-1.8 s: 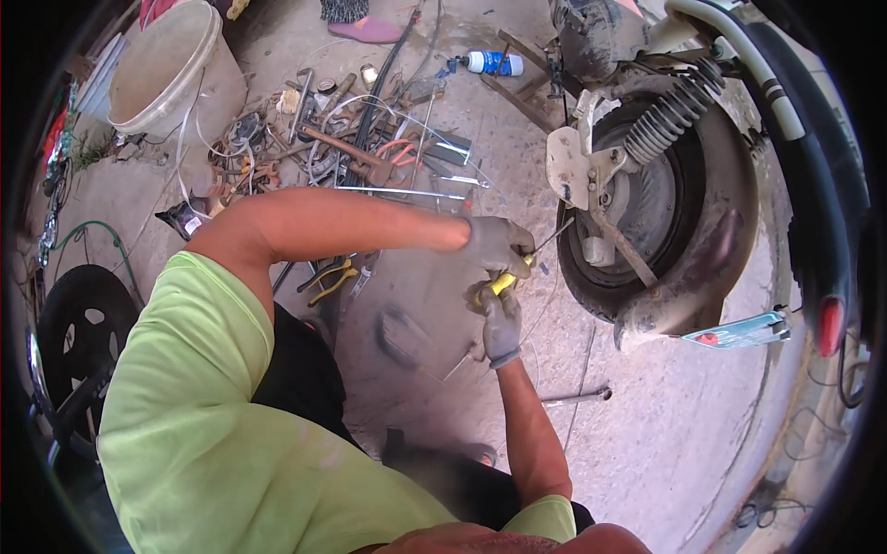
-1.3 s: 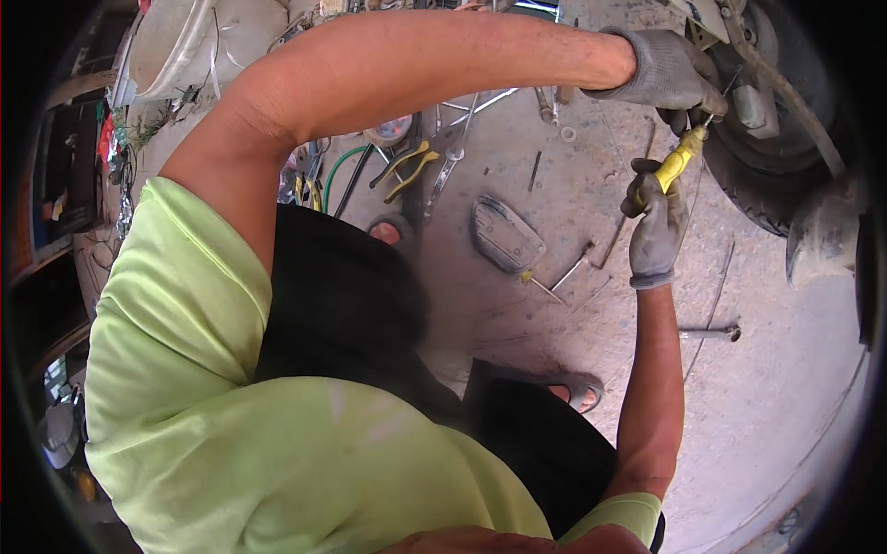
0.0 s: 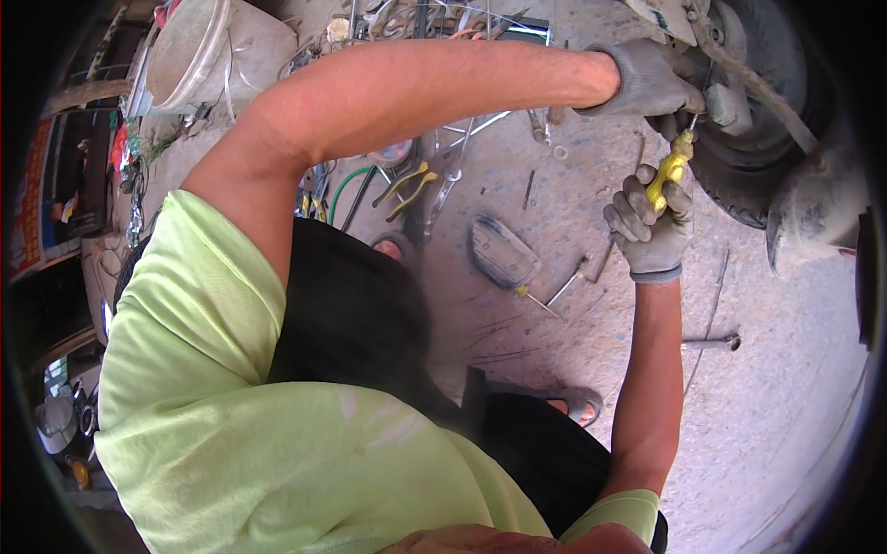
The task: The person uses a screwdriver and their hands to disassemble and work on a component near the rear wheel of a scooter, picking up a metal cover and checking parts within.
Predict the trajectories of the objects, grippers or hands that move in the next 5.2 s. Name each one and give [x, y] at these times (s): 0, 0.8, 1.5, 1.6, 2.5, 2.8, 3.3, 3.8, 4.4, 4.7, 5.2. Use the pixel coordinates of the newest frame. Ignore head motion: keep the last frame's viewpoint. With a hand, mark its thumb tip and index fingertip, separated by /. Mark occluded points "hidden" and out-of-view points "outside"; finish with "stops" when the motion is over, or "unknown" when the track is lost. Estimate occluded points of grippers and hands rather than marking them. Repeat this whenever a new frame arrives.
yellow-handled screwdriver: [681, 151] [693, 134] [694, 110] [694, 112] [675, 112] [684, 128] [683, 135] [684, 139] [584, 157] [580, 175] [513, 177]
scooter rear wheel: [751, 116] [751, 116] [751, 116] [751, 116] [751, 82] [752, 71] stops
left hand: [701, 112]/[692, 88] [695, 136]/[683, 130] [697, 141]/[685, 143] [695, 140]/[683, 139] [697, 136]/[686, 142] [695, 135]/[691, 139] [694, 130]/[685, 128] [698, 136]/[688, 135] [638, 176]/[615, 172] [622, 187]/[600, 185] [561, 179]/[545, 180]
right hand: [675, 187]/[644, 174] [688, 184]/[656, 172] [689, 193]/[652, 175] [688, 192]/[651, 171] [726, 244]/[725, 229] [683, 190]/[680, 174] [680, 207]/[652, 180] [686, 197]/[640, 176] [776, 288]/[776, 264] [732, 235]/[724, 216] [680, 198]/[647, 192]

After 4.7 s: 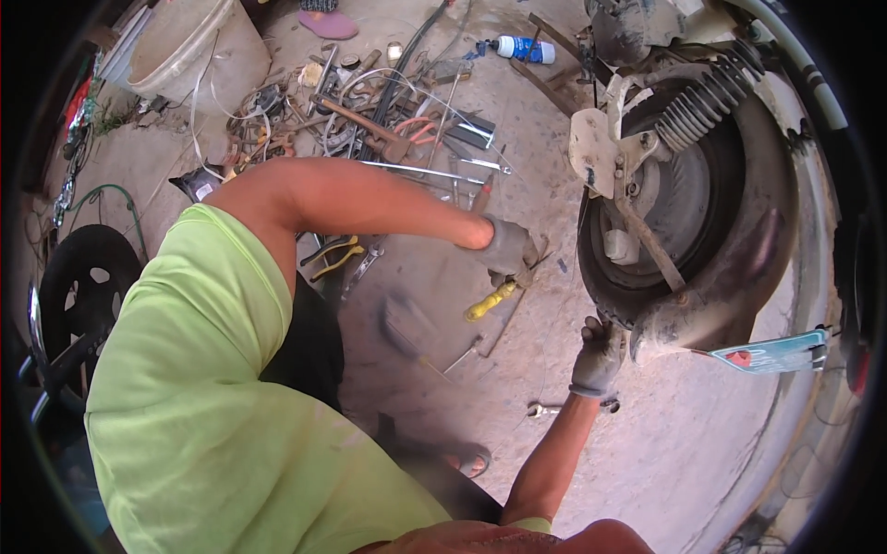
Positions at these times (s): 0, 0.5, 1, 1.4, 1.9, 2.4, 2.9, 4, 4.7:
yellow-handled screwdriver: [502, 294] [443, 277] [405, 270] stops
grey metal footrest cover: [407, 324] [407, 324] [407, 324] [407, 324] [407, 324] [407, 324] [451, 314] [484, 258] [502, 252]
left hand: [527, 286]/[509, 281] [476, 270]/[461, 267] [455, 237]/[442, 239] [445, 209]/[443, 203] [425, 168]/[429, 155] [412, 312]/[423, 301] [429, 286]/[441, 277] [472, 237]/[495, 225] [486, 237]/[493, 239]
right hand: [617, 327]/[613, 311] [575, 295]/[548, 288] [544, 346]/[537, 342] [611, 319]/[604, 319] [725, 273]/[716, 255] [583, 320]/[577, 317] [513, 333]/[502, 328] [502, 313]/[512, 266] [496, 306]/[492, 290]

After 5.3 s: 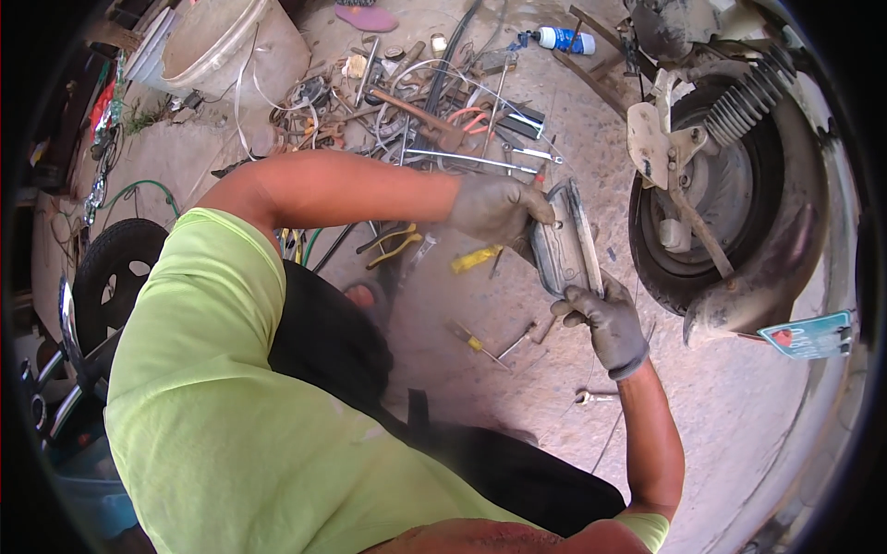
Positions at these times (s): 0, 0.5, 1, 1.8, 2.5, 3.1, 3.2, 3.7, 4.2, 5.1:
grey metal footrest cover: [564, 242] [543, 258] [553, 259] [551, 243] [575, 219] [611, 191] [613, 174] [652, 144] [657, 143] [652, 136]
left hand: [552, 217]/[571, 235] [554, 196]/[565, 235] [531, 232]/[542, 247] [558, 239]/[567, 275] [579, 228]/[592, 256] [577, 172]/[559, 201] [582, 145]/[562, 173] [634, 99]/[616, 123] [651, 110]/[627, 129] [605, 132]/[574, 163]
right hand: [570, 291]/[564, 278] [581, 291]/[577, 245] [552, 302]/[544, 294] [551, 299]/[563, 257] [571, 284]/[588, 246] [621, 248]/[615, 231] [623, 231]/[615, 213] [652, 176]/[618, 169] [657, 175]/[621, 168] [615, 217]/[572, 217]

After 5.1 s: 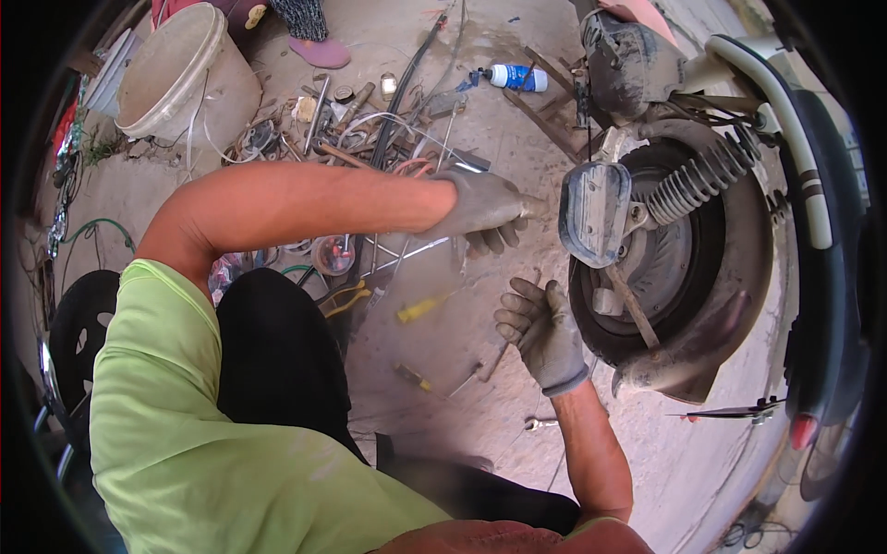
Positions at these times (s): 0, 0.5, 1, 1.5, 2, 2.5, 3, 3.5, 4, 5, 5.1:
yellow-handled screwdriver: [430, 305] [430, 305] [430, 305] [426, 284] [422, 264] [428, 250] [438, 256] [446, 263] [451, 264] [455, 229] [454, 224]
left hand: [545, 207]/[515, 231] [532, 282]/[530, 278] [447, 307]/[431, 295] [428, 319]/[415, 302] [423, 268]/[417, 273] [409, 265]/[432, 237] [400, 266]/[438, 235] [412, 270]/[451, 243] [409, 264]/[452, 240] [413, 179]/[435, 205] [413, 167]/[436, 194]
right hand: [553, 281]/[511, 280] [525, 315]/[520, 290] [516, 315]/[499, 312] [503, 302]/[486, 287] [519, 286]/[500, 278] [525, 294]/[513, 285] [534, 283]/[521, 266] [528, 289]/[517, 273] [525, 292]/[515, 281] [543, 283]/[534, 268] [538, 286]/[529, 273]

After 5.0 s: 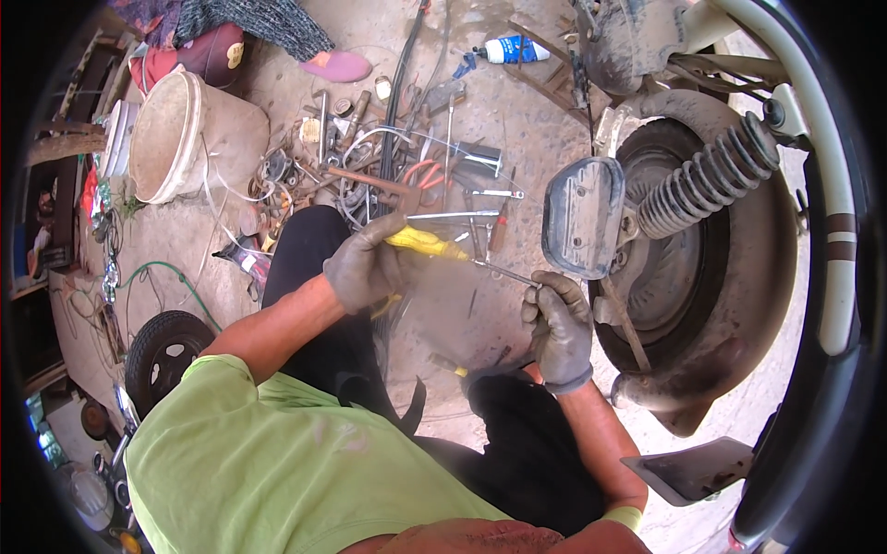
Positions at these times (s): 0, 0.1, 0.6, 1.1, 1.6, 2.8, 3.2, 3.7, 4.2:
yellow-handled screwdriver: [448, 251] [442, 249] [424, 224] [524, 274] [546, 248] [616, 121] [672, 189] [668, 192] [661, 179]
grey metal footrest cover: [582, 217] [582, 217] [582, 217] [582, 217] [582, 217] [584, 231] [579, 255] stops
left hand: [397, 212]/[425, 230] [392, 204]/[422, 222] [459, 250]/[480, 231] [526, 282]/[538, 274] [552, 260]/[556, 244] [678, 177]/[677, 173] [714, 220]/[722, 221] [708, 226]/[713, 226] [710, 214]/[706, 214]
right hand: [541, 294]/[535, 277] [536, 299]/[529, 283] [545, 290]/[526, 284] [555, 281]/[538, 288] [554, 277]/[526, 279] [568, 267]/[559, 275] stops

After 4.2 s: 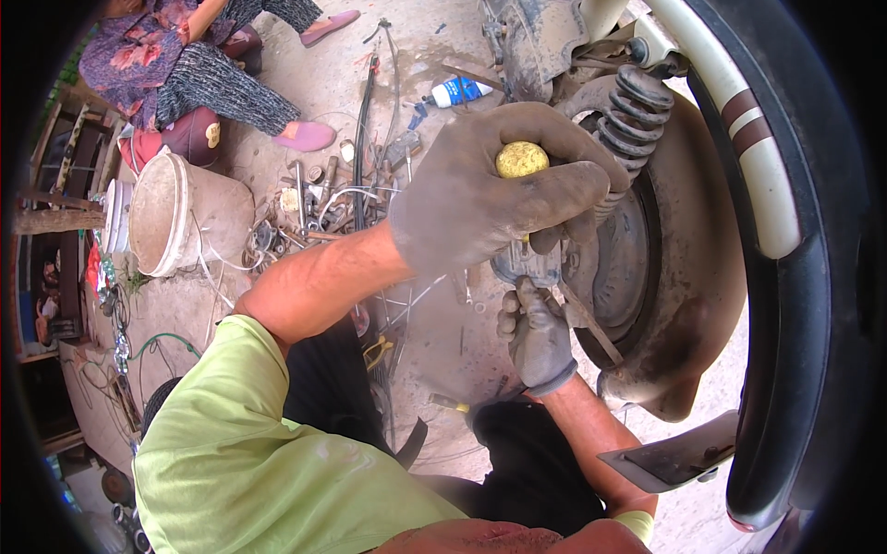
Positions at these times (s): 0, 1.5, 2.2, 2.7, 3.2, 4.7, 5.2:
yellow-handled screwdriver: [523, 162] [560, 183] [554, 184] [561, 202] [562, 224] [593, 232] [578, 217]
grey metal footrest cover: [527, 262] [528, 263] [522, 260] [523, 271] hidden [515, 285] [518, 280]
left hand: [598, 178]/[609, 181] [557, 188]/[587, 158] [564, 199]/[590, 166] [589, 232]/[618, 181] [569, 236]/[614, 199] [574, 251]/[622, 207] [580, 240]/[621, 197]
right hand: [524, 281]/[521, 291] [538, 273]/[512, 295] [530, 272]/[495, 283] [533, 280]/[504, 292] stops

